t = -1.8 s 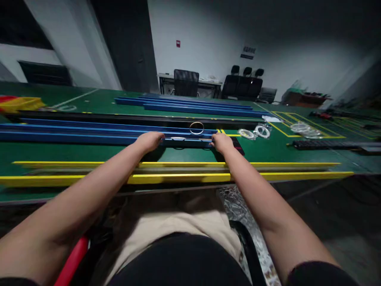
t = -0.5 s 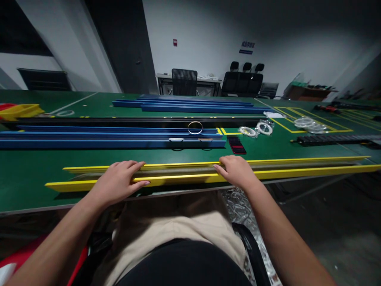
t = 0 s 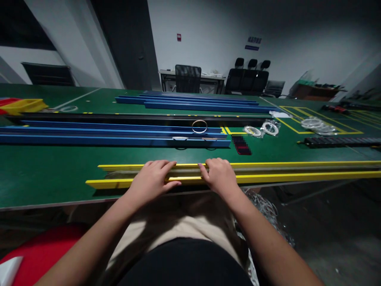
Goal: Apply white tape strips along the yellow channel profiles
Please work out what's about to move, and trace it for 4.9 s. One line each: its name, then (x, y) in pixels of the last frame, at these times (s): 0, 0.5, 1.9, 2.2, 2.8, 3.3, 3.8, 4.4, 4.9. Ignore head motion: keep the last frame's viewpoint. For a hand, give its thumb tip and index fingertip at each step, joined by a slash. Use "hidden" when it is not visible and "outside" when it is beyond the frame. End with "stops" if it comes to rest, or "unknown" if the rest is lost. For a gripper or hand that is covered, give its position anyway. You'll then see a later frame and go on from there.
long yellow channel profile: (238, 173) (258, 174) (261, 174) (263, 173) (260, 174) (263, 175) (262, 175) (272, 173) (272, 173)
white tape backing strip: hidden hidden hidden hidden hidden (169, 174) (176, 172) (199, 171) (208, 169)
left hand: (180, 183)/(179, 164) (148, 182)/(147, 164) (169, 182)/(161, 162) (152, 168)/(154, 166) (162, 177)/(164, 177) (166, 174)/(166, 175) (178, 172)/(176, 175) (197, 178)/(202, 174) (190, 168)/(192, 165)
right hand: (200, 165)/(208, 169) (225, 163)/(228, 169) (212, 177)/(219, 164) (220, 173)/(223, 163) (221, 171)/(223, 163) (221, 171)/(223, 163) (200, 174)/(200, 168) (202, 171)/(202, 173) (212, 170)/(212, 170)

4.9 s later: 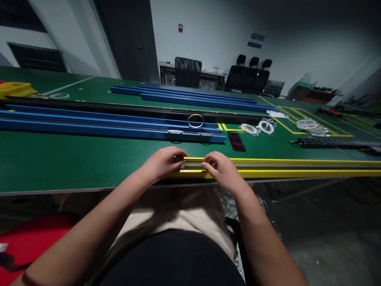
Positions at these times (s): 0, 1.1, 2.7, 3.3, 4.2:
long yellow channel profile: (265, 168) (255, 165) (246, 161) (242, 161) (235, 161)
white tape backing strip: (201, 163) (189, 164) (214, 165) (220, 161) (207, 158)
left hand: (183, 161)/(186, 158) (175, 164)/(178, 162) (183, 163)/(178, 166) unknown
right hand: (205, 163)/(205, 164) (190, 164)/(187, 165) (214, 162)/(214, 166) (218, 160)/(217, 162) (203, 152)/(202, 157)

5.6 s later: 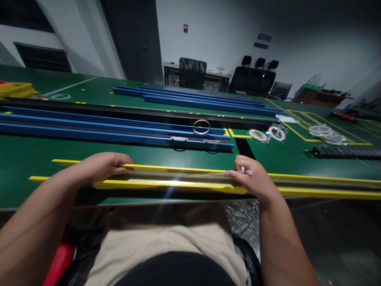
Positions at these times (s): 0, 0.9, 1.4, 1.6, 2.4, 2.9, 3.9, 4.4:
long yellow channel profile: (211, 181) (209, 180) (202, 181) (193, 181) (182, 185) (175, 185) (150, 182) (147, 183)
white tape backing strip: (244, 171) (235, 183) (267, 172) (271, 174) (267, 183) (249, 191) (239, 193) (254, 192)
left hand: (131, 170)/(128, 171) (190, 176)/(186, 174) (181, 176)/(174, 177) (164, 175)/(157, 176) (179, 186)/(180, 168) (203, 198)/(195, 175) (142, 191)/(143, 166) (213, 199)/(208, 169)
right hand: (226, 171)/(243, 177) (232, 183)/(236, 187) (261, 167)/(278, 179) (278, 164)/(286, 177) (256, 182)/(262, 191) (238, 198)/(239, 189) (232, 200)/(230, 187) (257, 194)/(251, 194)

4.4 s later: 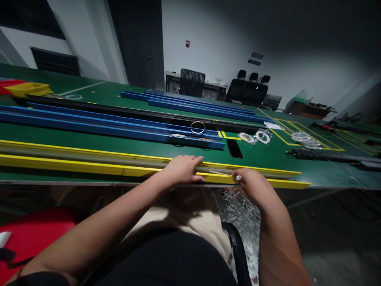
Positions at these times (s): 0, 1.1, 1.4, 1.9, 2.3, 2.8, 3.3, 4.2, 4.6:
long yellow channel profile: (152, 166) (127, 165) (121, 164) (113, 165) (116, 166) (106, 167) (113, 167) (112, 166) (106, 166)
white tape backing strip: (237, 177) (232, 173) (237, 179) (243, 172) (244, 181) (250, 173) (265, 177) hidden hidden
left hand: (204, 180)/(201, 159) (141, 170)/(143, 154) (166, 172)/(167, 157) (196, 178)/(192, 162) (169, 177)/(168, 160) (156, 175)/(156, 159) stops
right hand: (239, 178)/(234, 179) (229, 172)/(227, 173) (227, 173)/(235, 178) (233, 167)/(237, 167) (241, 182)/(239, 180) (248, 167)/(251, 169) (270, 166)/(269, 175) (240, 168)/(242, 171) (186, 182)/(195, 164)

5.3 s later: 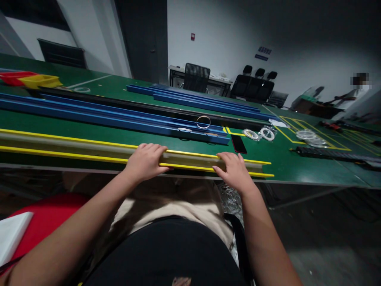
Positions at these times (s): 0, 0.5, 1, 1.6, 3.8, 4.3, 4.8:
long yellow channel profile: (137, 156) (146, 156) (157, 160) (167, 162) (276, 137) (231, 102) (167, 52)
left hand: (170, 167)/(169, 151) (173, 169)/(178, 147) (154, 168)/(156, 151) (157, 173)/(163, 146) (163, 183)/(171, 160) (202, 219)/(226, 197) (151, 176)/(159, 168)
right hand: (213, 168)/(216, 156) (227, 158)/(225, 160) (247, 162)/(246, 162) (225, 163)/(226, 161) unknown

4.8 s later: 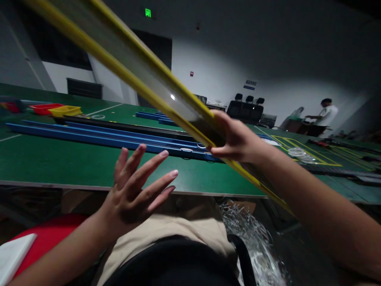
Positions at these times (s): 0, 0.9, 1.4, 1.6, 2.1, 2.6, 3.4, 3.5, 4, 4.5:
long yellow channel profile: (182, 107) (178, 181) (194, 181) (212, 181) (228, 183) (241, 183) (249, 182) stops
left hand: (165, 187)/(177, 176) (165, 185)/(176, 172) (180, 186)/(187, 169) (161, 183)/(165, 164) (174, 184)/(171, 170) (158, 184)/(158, 168) (166, 177)/(168, 173) (163, 174)/(166, 173) (162, 181)/(167, 178) (162, 182)/(167, 179)
right hand: (218, 126)/(218, 111) (208, 192)/(196, 174) (200, 188)/(206, 176) (221, 186)/(223, 175) (188, 175)/(190, 172) (214, 173)/(215, 177) (195, 186)/(195, 175) stops

